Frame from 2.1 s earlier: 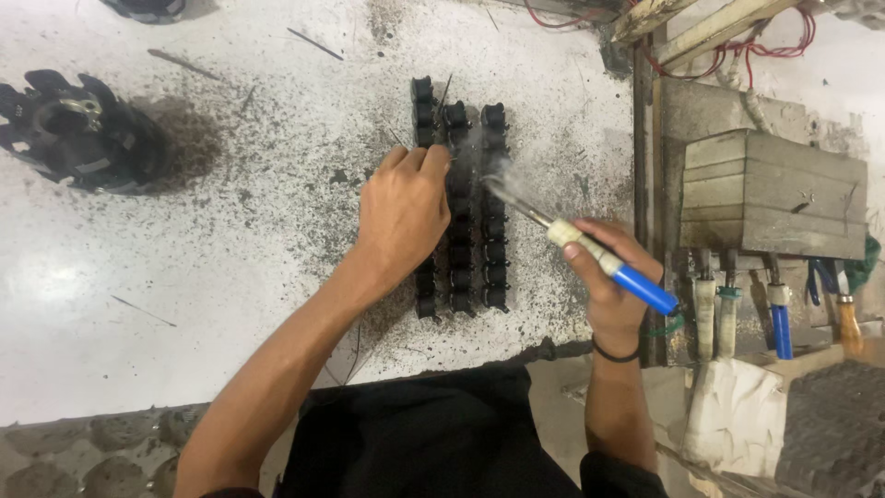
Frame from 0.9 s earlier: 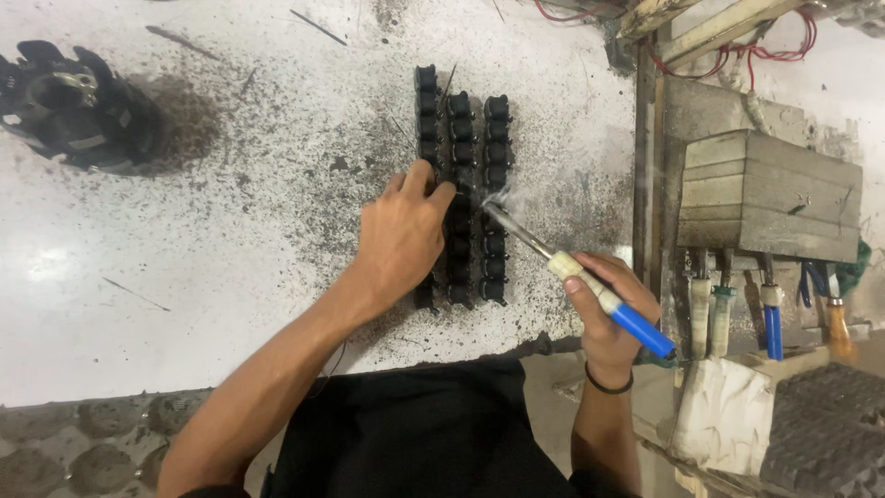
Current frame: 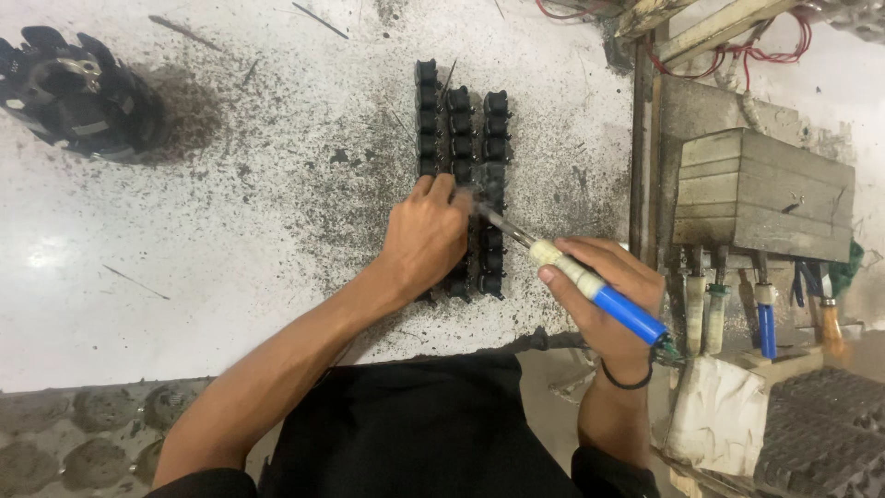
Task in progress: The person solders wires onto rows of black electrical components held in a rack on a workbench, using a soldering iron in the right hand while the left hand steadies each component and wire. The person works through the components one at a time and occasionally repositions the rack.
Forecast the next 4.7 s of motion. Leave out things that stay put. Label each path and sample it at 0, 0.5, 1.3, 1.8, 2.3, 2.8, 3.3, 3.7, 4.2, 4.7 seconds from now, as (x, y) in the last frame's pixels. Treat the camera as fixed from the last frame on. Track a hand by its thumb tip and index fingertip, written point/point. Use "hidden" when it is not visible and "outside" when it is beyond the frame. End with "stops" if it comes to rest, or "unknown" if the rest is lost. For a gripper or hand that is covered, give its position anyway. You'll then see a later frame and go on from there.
blue-handled soldering iron: (570, 270) (569, 307) (577, 311) (564, 331) (569, 336) (552, 336) (578, 339) (564, 363) (553, 359) (562, 392)
left hand: (439, 206)/(456, 193) (440, 240)/(452, 218) (436, 233)/(446, 213) (437, 265)/(453, 251) (445, 257)/(452, 249) (451, 272)/(461, 250) (409, 268)/(424, 246) (437, 288)/(452, 268) (442, 279)/(458, 261) (422, 305)/(446, 283)
right hand: (544, 268)/(560, 242) (555, 306)/(569, 283) (565, 306)/(577, 283) (549, 328)/(564, 304) (551, 329)/(566, 307) (530, 330)/(546, 307) (567, 337)/(578, 311) (548, 361)/(562, 337) (530, 355)/(544, 330) (549, 392)/(564, 368)

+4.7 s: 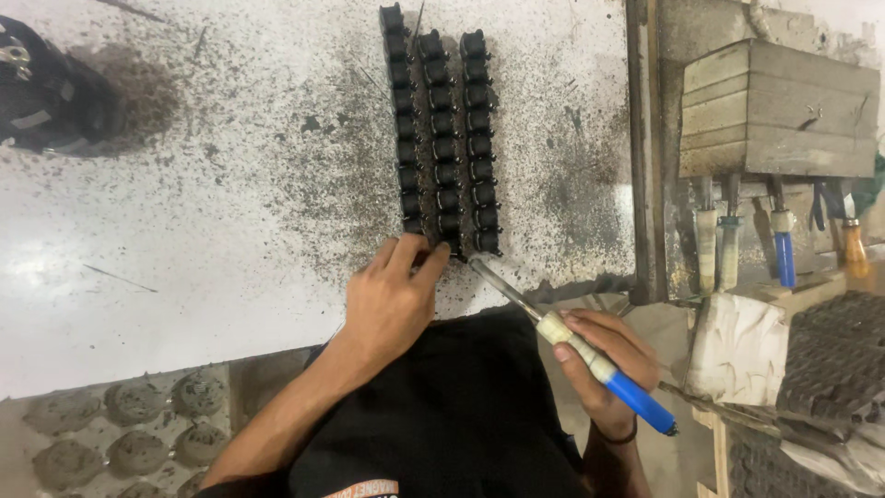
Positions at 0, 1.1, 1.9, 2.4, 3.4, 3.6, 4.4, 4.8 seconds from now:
blue-handled soldering iron: (573, 343) (587, 323) (556, 345) (554, 328) (555, 315) (552, 316) (559, 290) (549, 285)
left hand: (422, 272)/(444, 247) (365, 271)/(383, 250) (410, 285)/(425, 267) (418, 291)/(426, 264) (415, 256)/(425, 240) (419, 263)/(429, 243) (399, 241)/(419, 204) (420, 243)/(427, 220)
right hand: (560, 344)/(573, 319) (578, 322)/(585, 302) (538, 340)/(549, 316) (535, 333)/(546, 306) (539, 318)/(551, 293) (533, 316)/(545, 289) (546, 290)/(559, 267) (530, 283)/(543, 258)

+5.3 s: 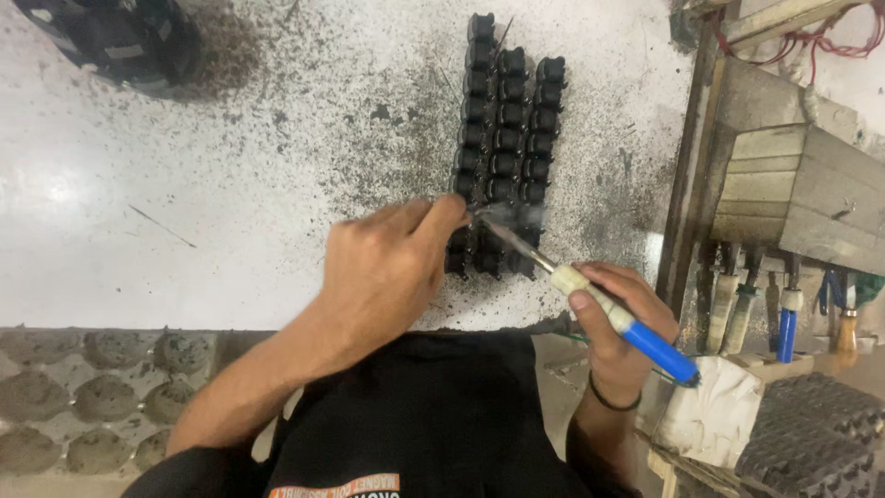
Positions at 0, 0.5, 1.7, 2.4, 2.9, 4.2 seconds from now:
blue-handled soldering iron: (586, 293) (572, 293) (577, 269) (570, 260) (591, 245) (586, 213)
left hand: (437, 216)/(450, 217) (439, 217)/(452, 205) (440, 177)/(468, 168) (449, 190)/(462, 177) (437, 183)/(463, 173) (455, 153)/(479, 138)
right hand: (573, 288)/(589, 266) (559, 290)/(575, 270) (561, 263)/(581, 242) (552, 253)/(571, 233) (578, 238)/(592, 215) (568, 209)/(584, 186)

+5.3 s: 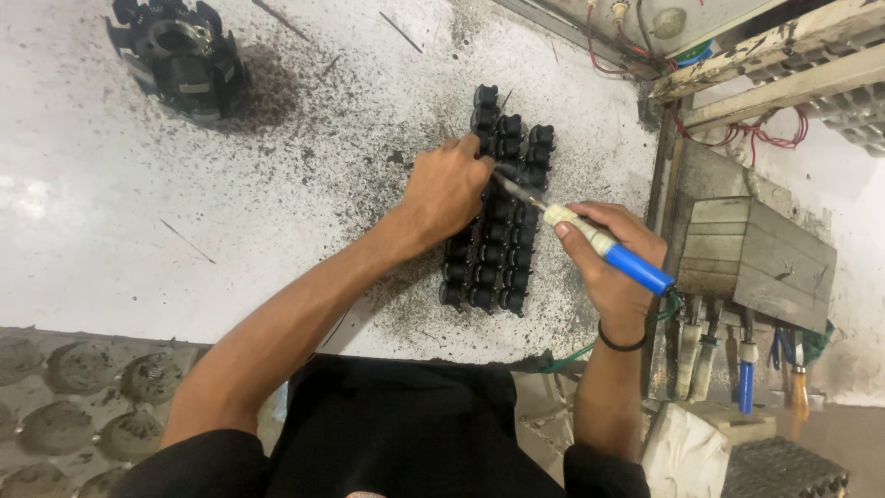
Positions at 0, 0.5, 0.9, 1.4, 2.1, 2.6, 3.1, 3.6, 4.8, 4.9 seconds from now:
blue-handled soldering iron: (578, 228) (587, 230) (581, 217) (577, 205) (591, 204) (583, 188) (585, 175) (594, 169) (588, 150) (587, 150)
thin solder wire: (336, 329) (343, 304) (340, 310) (345, 307) (340, 298) (358, 271) (367, 267) (369, 250) (378, 257) (379, 256)
left hand: (463, 176)/(478, 167) (492, 94)/(491, 101) (459, 145)/(469, 143) (471, 143)/(486, 142) (462, 87)/(484, 78) (463, 121)/(477, 122) (475, 121)/(493, 114) (468, 83)/(490, 73) (482, 103)/(490, 99) (479, 102)/(485, 99)
right hand: (564, 227)/(575, 208) (578, 229)/(592, 210) (571, 217)/(583, 196) (562, 201)/(573, 183) (586, 204)/(593, 187) (574, 190)/(583, 171) (572, 174)/(580, 157) (585, 171)/(594, 152) (579, 154)/(586, 136) (576, 153)/(583, 136)

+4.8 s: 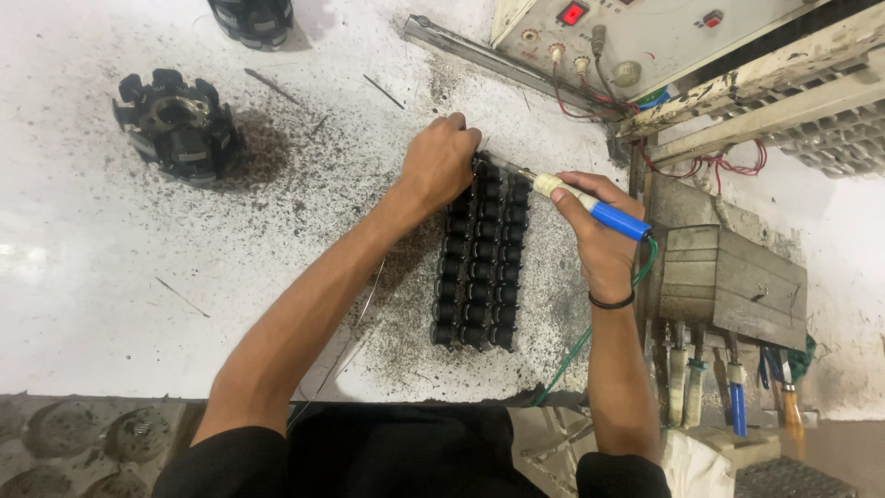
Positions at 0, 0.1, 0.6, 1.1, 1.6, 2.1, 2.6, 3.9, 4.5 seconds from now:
blue-handled soldering iron: (563, 192) (562, 192) (558, 193) (600, 259) (702, 468) (695, 464) (727, 389) stops
cream-handled soldering iron: (676, 367) (676, 367) (676, 367) (676, 367) (676, 367) (676, 367) (674, 371) (550, 385) (508, 385)
thin solder wire: (369, 297) (370, 297) (362, 295) (356, 305) (321, 345) (466, 391) (464, 385) (501, 370) (429, 314)
left hand: (463, 148)/(470, 144) (461, 147)/(466, 144) (471, 139)/(471, 136) (466, 140)/(465, 136) (460, 99)/(471, 88) (459, 384)/(466, 382) (458, 382)/(461, 379) (508, 380)/(520, 381) (411, 318)/(427, 305)
right hand: (556, 193)/(561, 176) (553, 192)/(559, 176) (549, 192)/(555, 178) (597, 256)/(608, 242) (705, 466)/(706, 461) (709, 479)/(698, 455) (635, 359)/(650, 359) (478, 426)/(522, 368) (506, 395)/(500, 367)

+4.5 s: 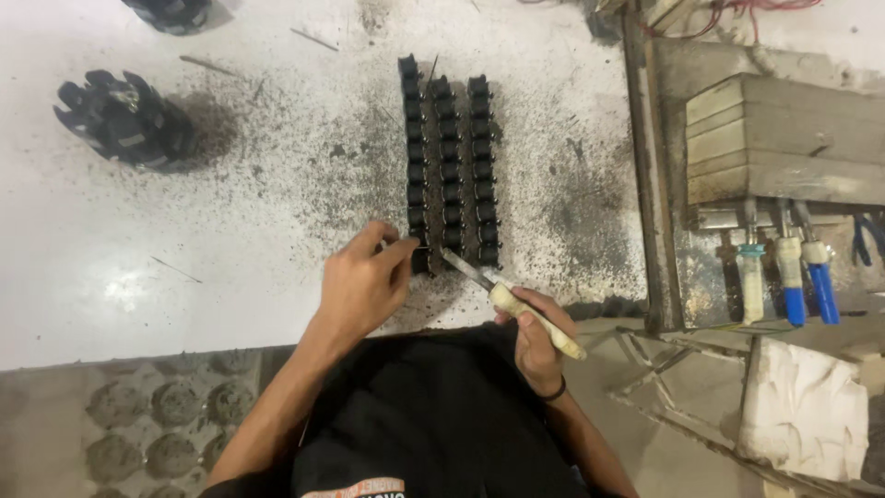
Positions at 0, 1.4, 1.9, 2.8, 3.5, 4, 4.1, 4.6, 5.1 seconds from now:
cream-handled soldering iron: (509, 300) (499, 320) (500, 317) (497, 317) (504, 285) (501, 284) (500, 284) (499, 286) (507, 281)
thin solder wire: (420, 248) (433, 260) (431, 256) (428, 260) (429, 235) stops
left hand: (404, 255)/(416, 239) (417, 271)/(426, 258) (417, 268)/(424, 256) (418, 263)/(422, 255) (410, 247)/(419, 236) stops
right hand: (528, 317)/(519, 291) (509, 325)/(499, 300) (512, 320)/(501, 297) (510, 325)/(499, 301) (514, 295)/(507, 270) (515, 290)/(504, 270) (514, 293)/(503, 270) (513, 294)/(507, 268) (519, 293)/(511, 268)

